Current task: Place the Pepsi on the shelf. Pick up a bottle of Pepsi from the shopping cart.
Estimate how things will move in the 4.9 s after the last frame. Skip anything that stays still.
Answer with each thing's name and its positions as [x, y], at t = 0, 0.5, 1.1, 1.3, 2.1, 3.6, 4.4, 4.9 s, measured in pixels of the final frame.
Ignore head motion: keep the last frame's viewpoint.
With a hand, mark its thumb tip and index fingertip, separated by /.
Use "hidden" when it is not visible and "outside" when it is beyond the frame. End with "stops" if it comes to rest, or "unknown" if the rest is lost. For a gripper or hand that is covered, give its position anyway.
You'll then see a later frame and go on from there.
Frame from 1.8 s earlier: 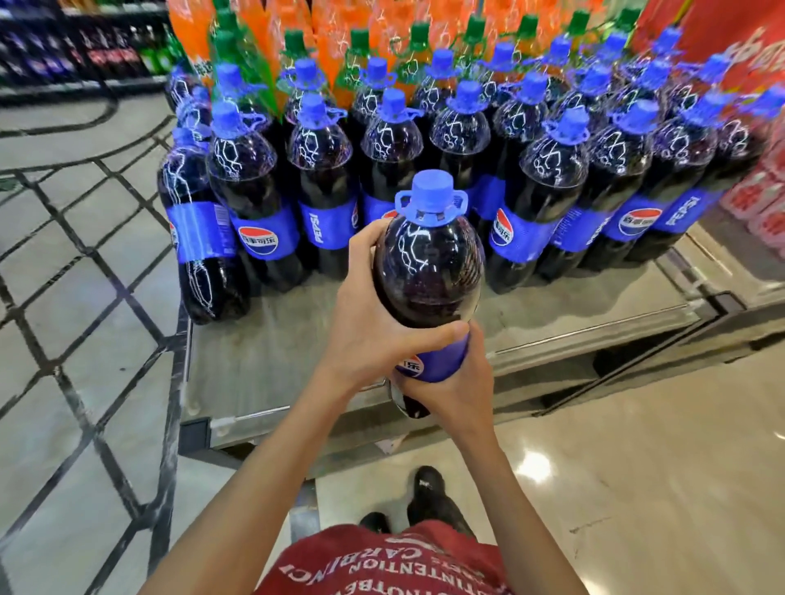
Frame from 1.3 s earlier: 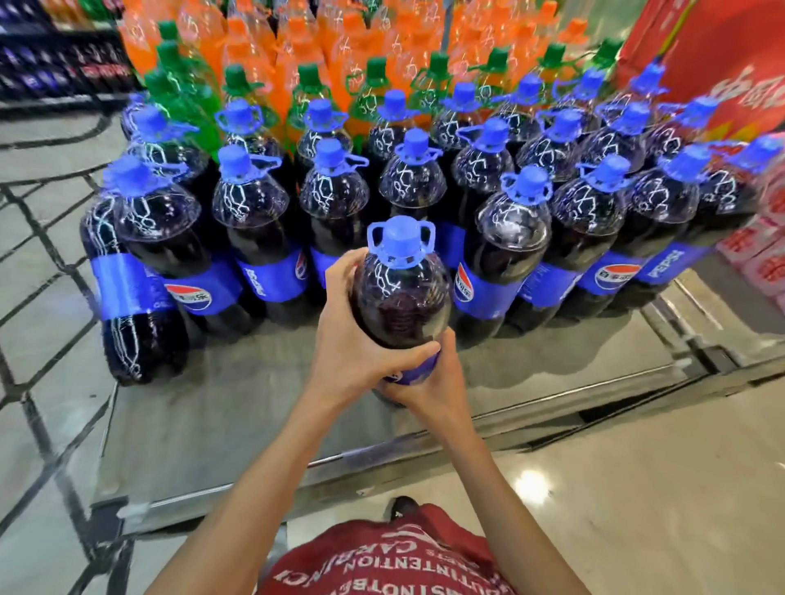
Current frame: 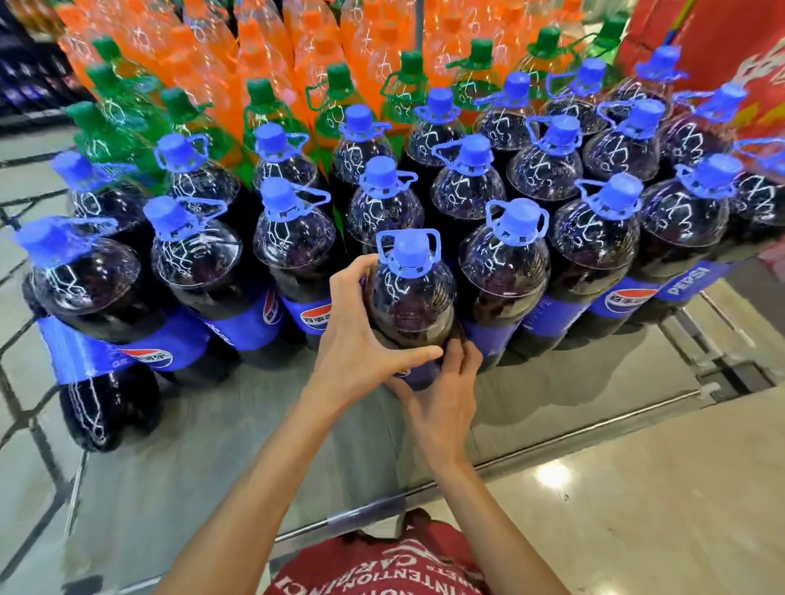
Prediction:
left hand: [439, 355]/[382, 257] [409, 370]/[377, 262] [405, 368]/[371, 262] [395, 368]/[369, 263] [493, 544]/[530, 479] unknown
right hand: [381, 373]/[444, 339] [379, 370]/[451, 338] [377, 376]/[445, 345] [376, 376]/[442, 346] outside/[563, 566] unknown

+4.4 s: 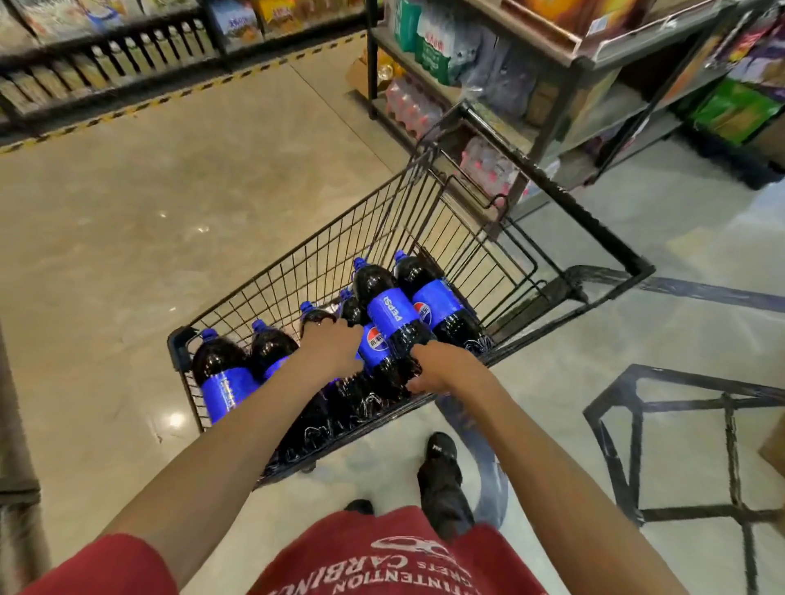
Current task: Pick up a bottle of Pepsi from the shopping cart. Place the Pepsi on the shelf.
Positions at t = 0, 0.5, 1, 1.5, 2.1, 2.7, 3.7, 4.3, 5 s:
large Pepsi bottle with blue cap: [390, 309] [390, 309] [390, 309] [388, 308] [382, 312] [379, 295] [314, 361] outside hidden
left hand: [360, 360]/[353, 335] [392, 323]/[373, 311] [389, 294]/[356, 292] [399, 278]/[347, 296] [388, 291]/[350, 298] [390, 276]/[343, 280] [368, 335]/[219, 398] unknown
right hand: [409, 384]/[417, 358] [438, 342]/[436, 324] [408, 340]/[417, 311] [397, 340]/[414, 317] [385, 346]/[397, 333] [389, 332]/[400, 312] [398, 424]/[340, 347] outside unknown

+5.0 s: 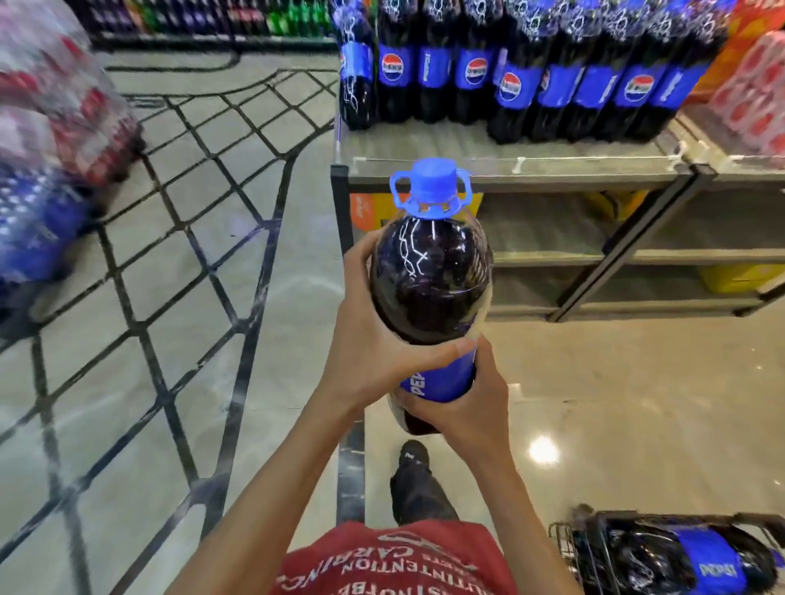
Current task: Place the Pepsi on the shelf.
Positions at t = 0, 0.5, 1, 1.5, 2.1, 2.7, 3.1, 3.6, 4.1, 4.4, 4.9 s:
large Pepsi bottle with blue cap: [432, 301] [427, 209] [428, 171] [444, 140] [470, 134] [480, 144] [478, 143] [477, 146] [480, 148] [484, 148] [488, 149]
left hand: [469, 339]/[395, 233] [476, 167]/[419, 104] [463, 102]/[421, 60] [455, 59]/[429, 24] [482, 62]/[463, 23] [496, 74]/[479, 33] [495, 68]/[482, 20] [484, 78]/[477, 26] [484, 77]/[474, 30] [475, 76]/[472, 35] [463, 85]/[460, 74]
right hand: [395, 394]/[443, 342] [420, 236]/[455, 199] [422, 165]/[449, 136] [422, 114]/[448, 94] [447, 106]/[473, 89] [461, 107]/[488, 95] [461, 107]/[492, 99] [462, 104]/[492, 99] [459, 101]/[496, 98] [461, 101]/[494, 95] [475, 109]/[497, 95]

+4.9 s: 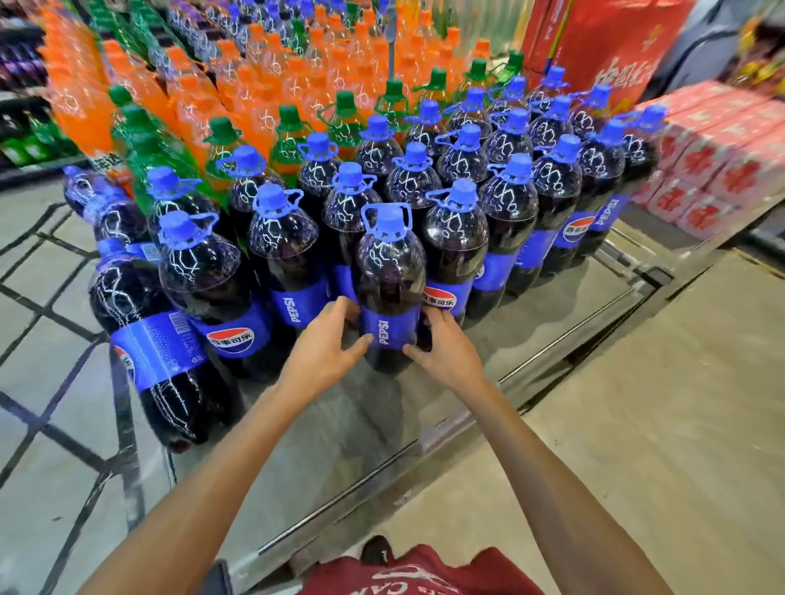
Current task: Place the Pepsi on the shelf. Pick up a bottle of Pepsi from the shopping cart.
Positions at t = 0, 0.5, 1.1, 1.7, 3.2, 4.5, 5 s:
large Pepsi bottle with blue cap: [390, 287] [392, 316] stops
left hand: [372, 339]/[358, 318] [478, 401]/[469, 356] outside outside unknown
right hand: [401, 351]/[419, 310] [548, 432]/[567, 392] outside unknown

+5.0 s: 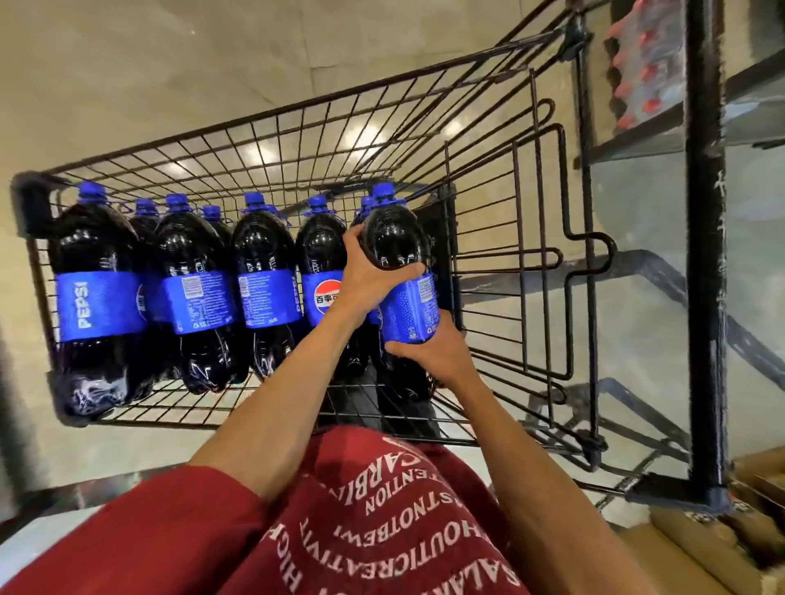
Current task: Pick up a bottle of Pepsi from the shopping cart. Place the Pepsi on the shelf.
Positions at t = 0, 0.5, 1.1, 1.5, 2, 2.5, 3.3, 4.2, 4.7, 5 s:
large Pepsi bottle with blue cap: [401, 292] [381, 299] outside outside outside hidden hidden hidden hidden hidden
left hand: [418, 271]/[370, 231] [398, 286]/[322, 233] outside unknown
right hand: [391, 353]/[414, 326] [380, 378]/[410, 321] outside/[344, 532] outside outside outside outside outside outside outside

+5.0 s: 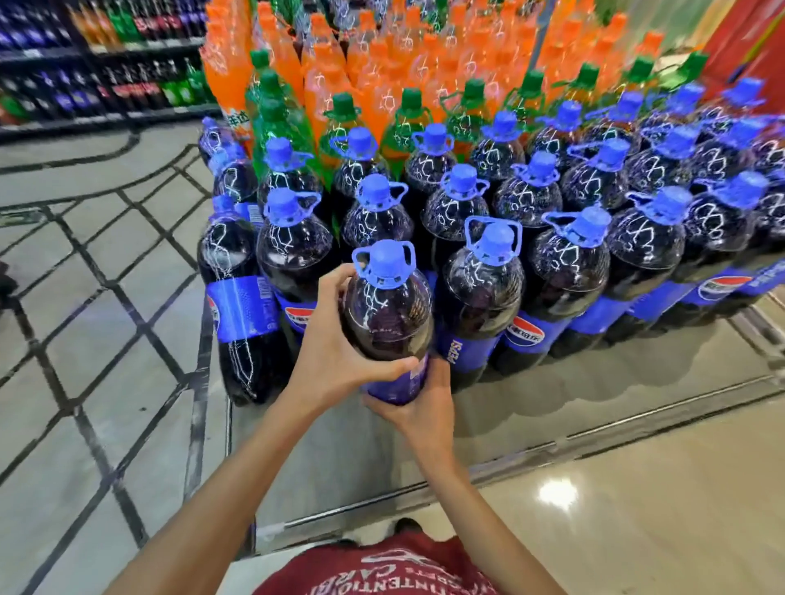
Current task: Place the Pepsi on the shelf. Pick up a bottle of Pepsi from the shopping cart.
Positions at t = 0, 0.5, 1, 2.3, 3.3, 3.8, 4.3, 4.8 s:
large Pepsi bottle with blue cap: [388, 325] [378, 320] [377, 311] [360, 321] [368, 371] hidden hidden hidden
left hand: [412, 363]/[364, 268] [405, 367]/[371, 269] [406, 360]/[377, 262] [369, 347]/[356, 278] outside outside unknown
right hand: [361, 400]/[411, 355] [366, 383]/[432, 351] [364, 374]/[430, 352] [369, 382]/[424, 353] outside unknown

